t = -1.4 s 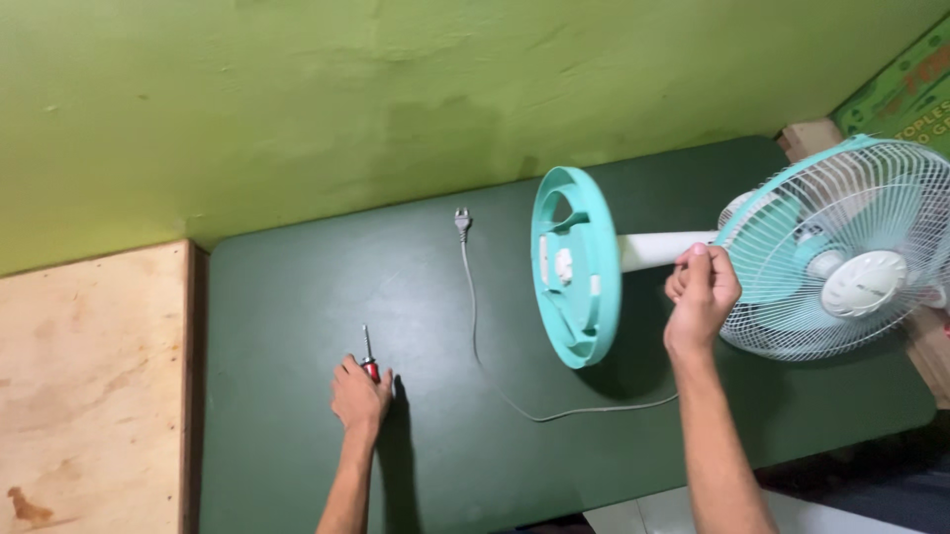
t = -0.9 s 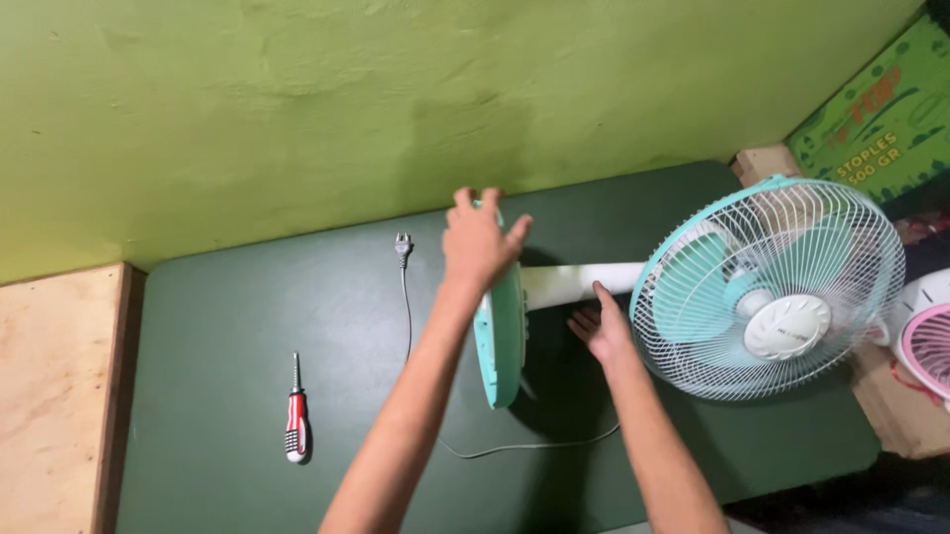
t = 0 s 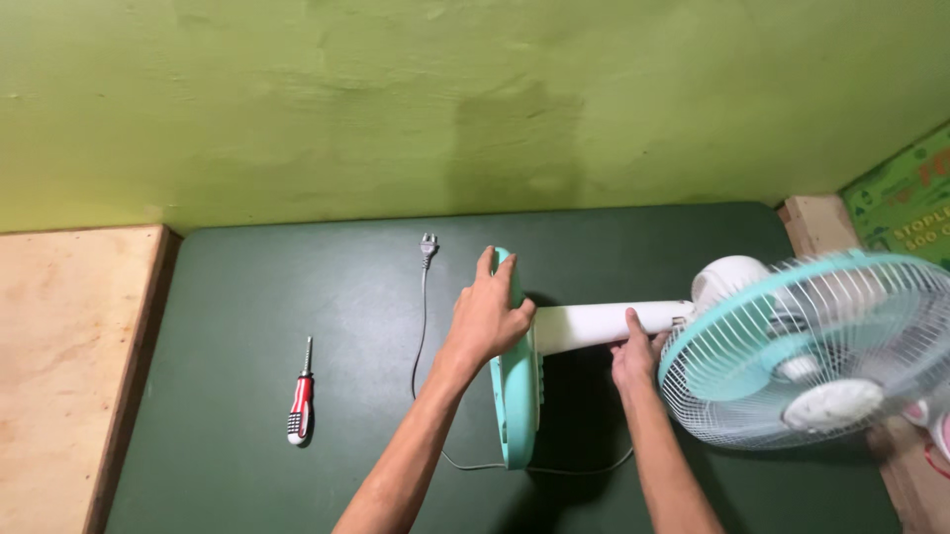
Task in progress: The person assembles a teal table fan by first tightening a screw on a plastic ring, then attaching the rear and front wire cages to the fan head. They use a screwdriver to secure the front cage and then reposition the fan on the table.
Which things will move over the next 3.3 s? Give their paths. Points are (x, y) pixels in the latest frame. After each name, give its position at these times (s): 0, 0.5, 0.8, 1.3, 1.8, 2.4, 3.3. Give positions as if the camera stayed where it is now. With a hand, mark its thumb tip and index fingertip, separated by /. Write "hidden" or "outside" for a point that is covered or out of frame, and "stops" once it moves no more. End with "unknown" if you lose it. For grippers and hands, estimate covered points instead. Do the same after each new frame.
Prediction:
teal and white table fan: (671, 316) (695, 259) (678, 229) (645, 207) (603, 207) (571, 212) (546, 223)
left hand: (524, 303)/(507, 253) (467, 324)/(456, 274) (455, 346)/(433, 302) (492, 372)/(454, 329) (495, 370)/(468, 338) (479, 372)/(446, 339) (330, 419)/(328, 383)
right hand: (630, 314)/(672, 317) (640, 274)/(706, 271) (621, 258)/(702, 235) (592, 242)/(637, 209) (563, 240)/(594, 218) (552, 233)/(598, 212) (420, 371)/(421, 358)

